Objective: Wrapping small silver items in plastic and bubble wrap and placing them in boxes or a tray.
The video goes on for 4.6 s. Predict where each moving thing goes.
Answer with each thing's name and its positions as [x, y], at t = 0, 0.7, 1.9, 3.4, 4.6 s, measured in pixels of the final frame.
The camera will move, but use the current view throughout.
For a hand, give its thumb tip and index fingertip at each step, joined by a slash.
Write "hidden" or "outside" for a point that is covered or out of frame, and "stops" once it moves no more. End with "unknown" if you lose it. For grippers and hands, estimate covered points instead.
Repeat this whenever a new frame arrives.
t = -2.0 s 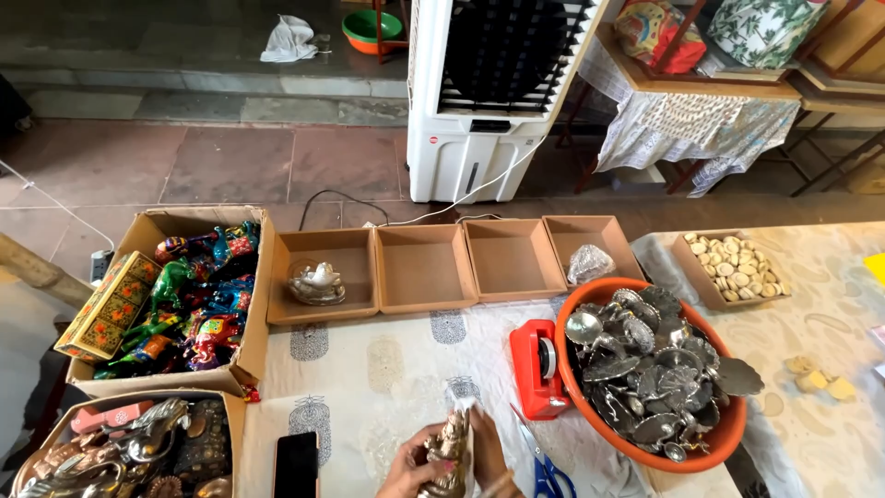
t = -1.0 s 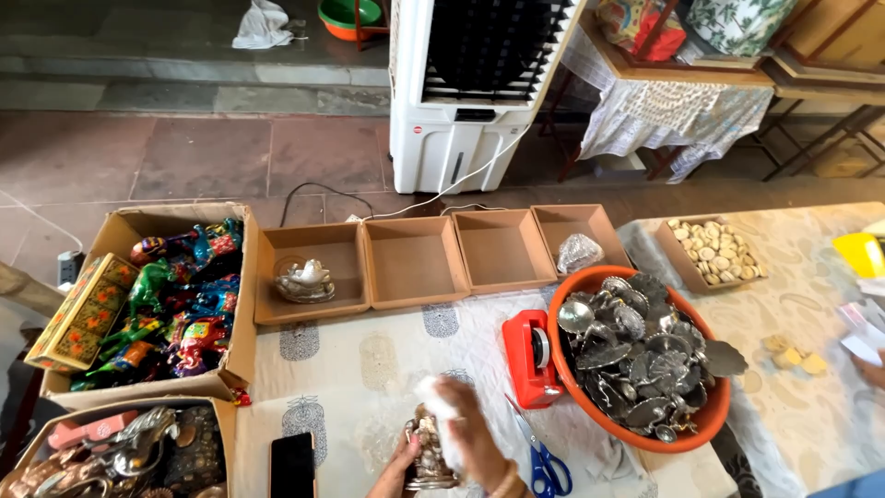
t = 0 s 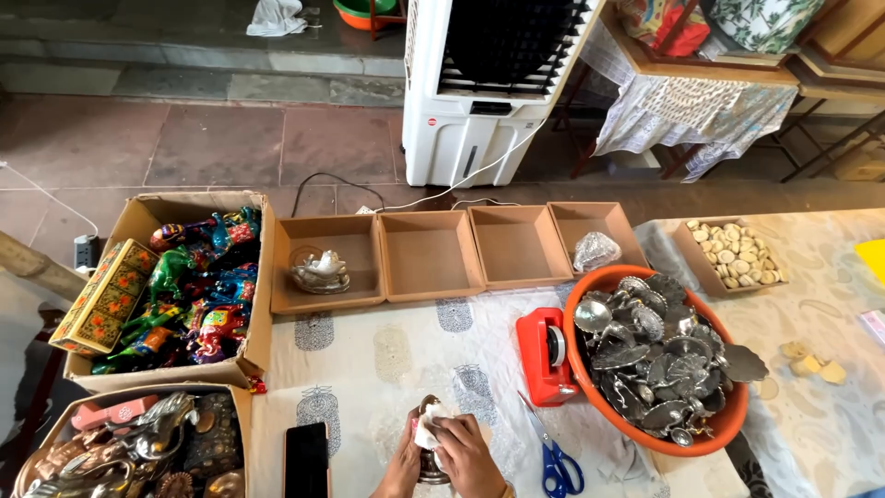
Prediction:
small silver figurine: [430, 445] [433, 425] [427, 427] [416, 432] [453, 421]
white wiping cloth: [430, 429] [429, 464] [424, 465] [583, 416] [567, 416]
left hand: [415, 425]/[424, 406] [408, 412]/[435, 423] [404, 415]/[436, 423] [430, 440]/[400, 411] [410, 470]/[406, 409]
right hand: [436, 448]/[433, 428] [427, 484]/[426, 477] [432, 481]/[427, 459] [570, 434]/[570, 416] [448, 432]/[451, 405]

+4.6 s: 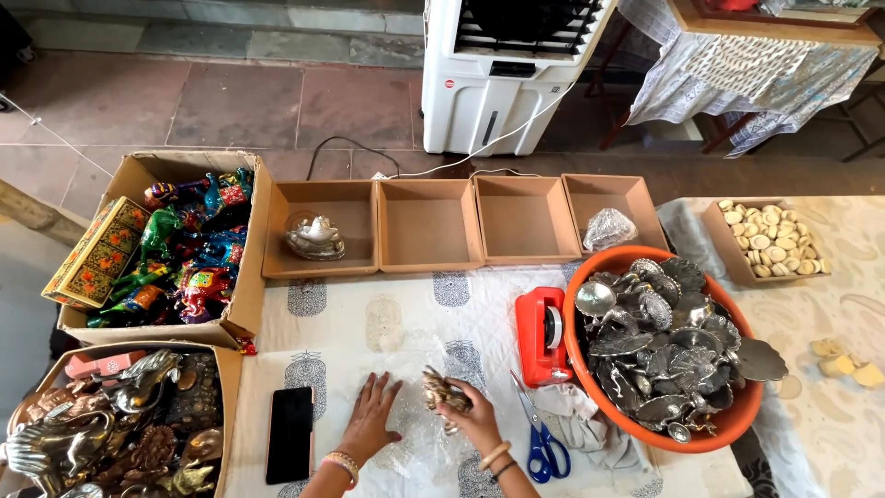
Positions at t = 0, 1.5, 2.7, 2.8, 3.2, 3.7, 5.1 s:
small silver figurine: [444, 396] [424, 398] stops
clear bubble wrap sheet: [418, 412] [406, 405] [395, 389] [398, 386] [395, 363] [389, 372] [362, 406]
left hand: [399, 438]/[399, 379] [404, 364]/[409, 358] [413, 393]/[406, 393] [427, 395]/[423, 394] [439, 436]/[436, 406] [414, 422]/[425, 410] [424, 417]/[434, 401]
right hand: [437, 406]/[444, 380] [424, 425]/[442, 382] [428, 428]/[425, 402] [429, 428]/[431, 406] [434, 426]/[433, 389] [430, 431]/[438, 396] [430, 423]/[429, 391]

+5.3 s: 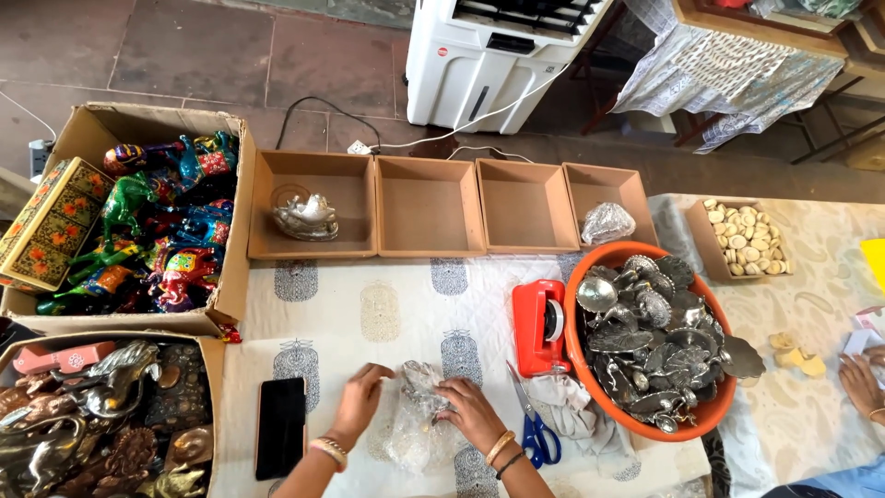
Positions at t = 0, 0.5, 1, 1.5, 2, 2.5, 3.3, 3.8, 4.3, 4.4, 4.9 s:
small silver figurine: [422, 389] [422, 386] [434, 391] [434, 388] [432, 387] [437, 393] [440, 370] stops
clear bubble wrap sheet: [419, 418] [421, 403] [438, 413] [436, 409] [437, 409] [448, 406] [443, 374] stops
left hand: [382, 388]/[396, 376] [396, 417]/[416, 407] [443, 390]/[444, 381] [436, 389]/[440, 377] [433, 398]/[439, 382] [438, 398]/[438, 383] [433, 370]/[434, 358] stops
right hand: [436, 417]/[435, 388] [435, 415]/[432, 388] [451, 413]/[444, 394] [434, 397]/[448, 381] [443, 387]/[453, 381] [470, 386]/[476, 378] [453, 372]/[452, 357] [528, 365]/[531, 350] [552, 355]/[555, 356] [552, 356]/[555, 357] [560, 366]/[561, 366]

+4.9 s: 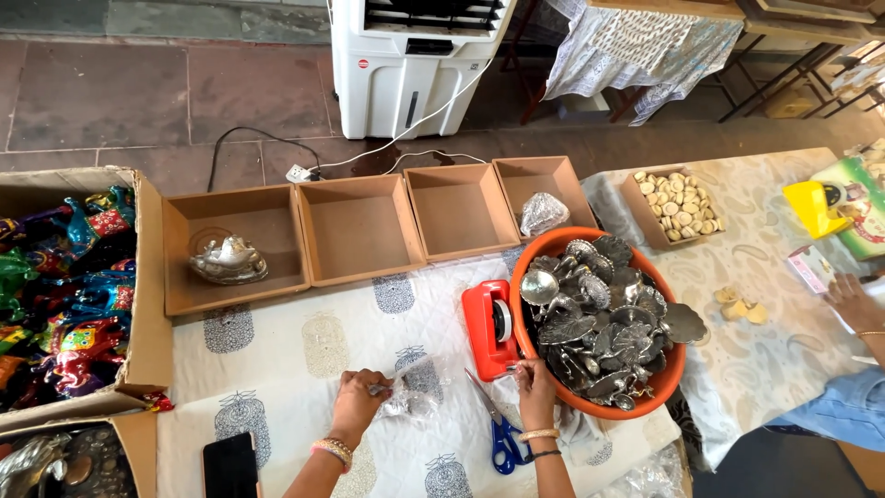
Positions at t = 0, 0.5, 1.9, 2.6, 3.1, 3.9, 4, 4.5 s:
small silver figurine: [396, 400] [396, 400] [384, 396] [380, 394] [385, 395] [396, 393] [399, 393] [419, 402]
clear bubble wrap sheet: [408, 400] [409, 400] [386, 404] [381, 397] [386, 399] [397, 396] [399, 395] [419, 402]
strip of clear tape: [510, 357] [514, 363] [388, 384] hidden hidden hidden hidden hidden
left hand: [390, 394]/[389, 384] [391, 394]/[390, 383] [386, 391]/[384, 384] [383, 400]/[380, 379] [382, 402]/[386, 387] [385, 401]/[388, 386] [388, 402]/[390, 388] [409, 408]/[405, 372]
right hand: [519, 367]/[521, 367] [515, 380]/[517, 380] [388, 383]/[394, 385] [393, 386]/[398, 376] [391, 387]/[396, 380] [400, 399]/[401, 374] [402, 399]/[410, 373] [427, 412]/[434, 395]

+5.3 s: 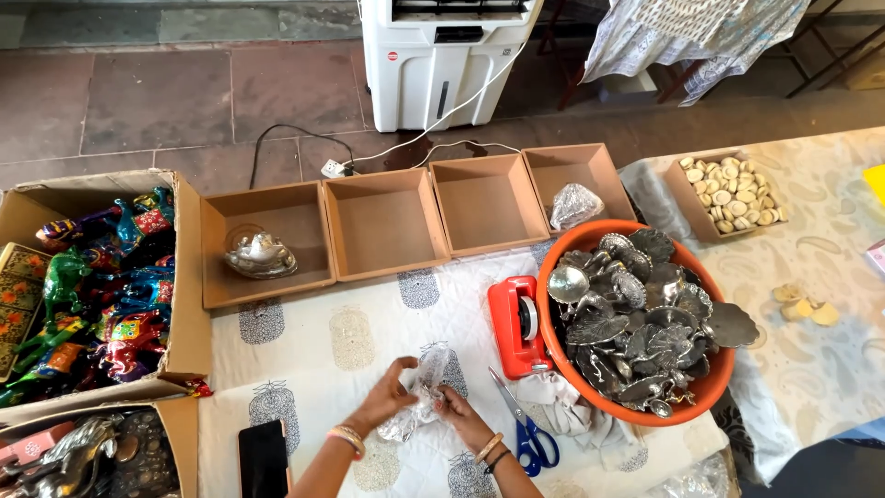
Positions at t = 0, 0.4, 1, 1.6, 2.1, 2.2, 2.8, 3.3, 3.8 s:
small silver figurine: [419, 404] [412, 413] [406, 419] [404, 421] [407, 421] [408, 421] [407, 422] [409, 416] [429, 385]
clear bubble wrap sheet: [416, 404] [409, 416] [404, 424] [403, 424] [405, 425] [405, 425] [404, 426] [408, 420] [429, 385]
left hand: [420, 403]/[418, 364] [408, 395]/[422, 385] [406, 399]/[407, 382] [407, 399]/[413, 395] [407, 397]/[411, 390] [408, 397]/[412, 391] [408, 398]/[415, 391] [406, 391]/[410, 374] [408, 365]/[427, 360]
right hand: [436, 404]/[431, 391] [431, 399]/[436, 384] [428, 394]/[419, 399] [415, 416]/[419, 407] [421, 411]/[422, 404] [421, 411]/[422, 404] [417, 411]/[422, 387] [419, 392]/[416, 377] [445, 365]/[428, 365]

